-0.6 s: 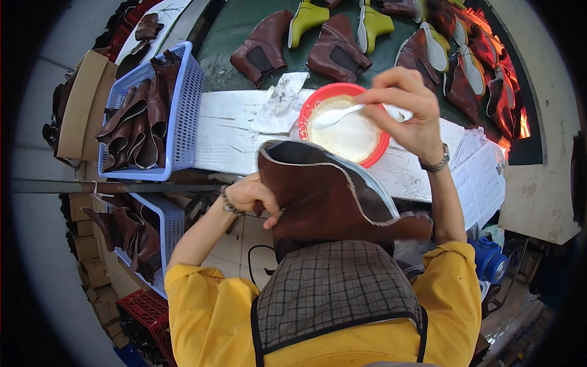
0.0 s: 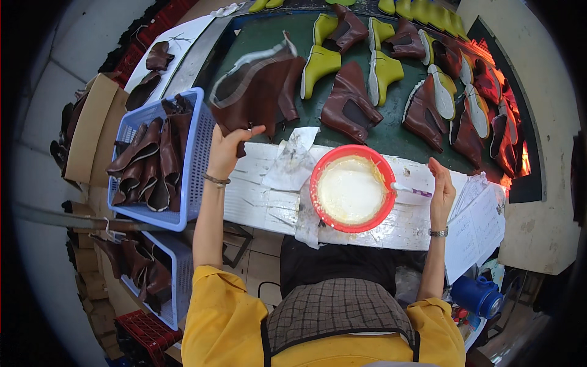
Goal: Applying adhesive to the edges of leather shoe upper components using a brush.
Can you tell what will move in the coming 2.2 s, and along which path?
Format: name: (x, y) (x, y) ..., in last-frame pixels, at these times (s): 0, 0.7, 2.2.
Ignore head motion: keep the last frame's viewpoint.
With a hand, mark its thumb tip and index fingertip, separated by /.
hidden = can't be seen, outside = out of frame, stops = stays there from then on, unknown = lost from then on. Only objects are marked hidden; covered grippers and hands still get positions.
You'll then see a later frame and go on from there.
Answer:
brown leather boot upper: (249, 90) (303, 183) (306, 37)
left hand: (246, 135)/(250, 119) (266, 201)/(267, 164) (389, 101)/(399, 56)
right hand: (439, 171)/(432, 160) (328, 136)/(310, 100) (458, 188)/(454, 183)

